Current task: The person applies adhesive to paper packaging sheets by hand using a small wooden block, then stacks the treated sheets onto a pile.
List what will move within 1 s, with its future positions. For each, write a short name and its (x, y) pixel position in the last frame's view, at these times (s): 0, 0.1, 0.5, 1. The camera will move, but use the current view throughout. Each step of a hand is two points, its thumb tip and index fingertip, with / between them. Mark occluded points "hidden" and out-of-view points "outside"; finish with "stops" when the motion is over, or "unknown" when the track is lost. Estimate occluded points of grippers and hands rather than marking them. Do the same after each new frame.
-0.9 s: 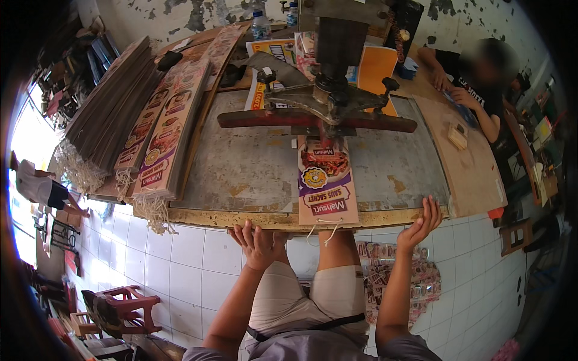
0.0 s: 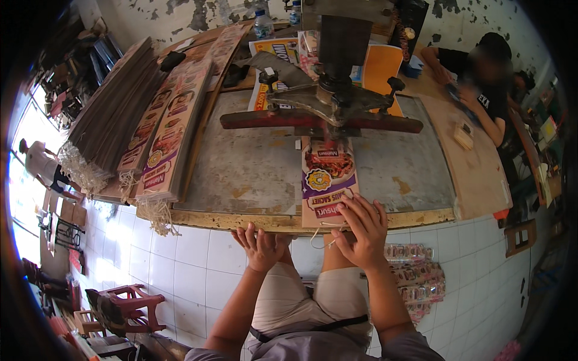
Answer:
left hand: (277, 236)/(258, 228) (277, 236)/(259, 228) (280, 234)/(262, 225) (281, 231)/(267, 219)
right hand: (333, 232)/(340, 206) (333, 230)/(340, 205) (333, 229)/(342, 204) (329, 233)/(337, 190)

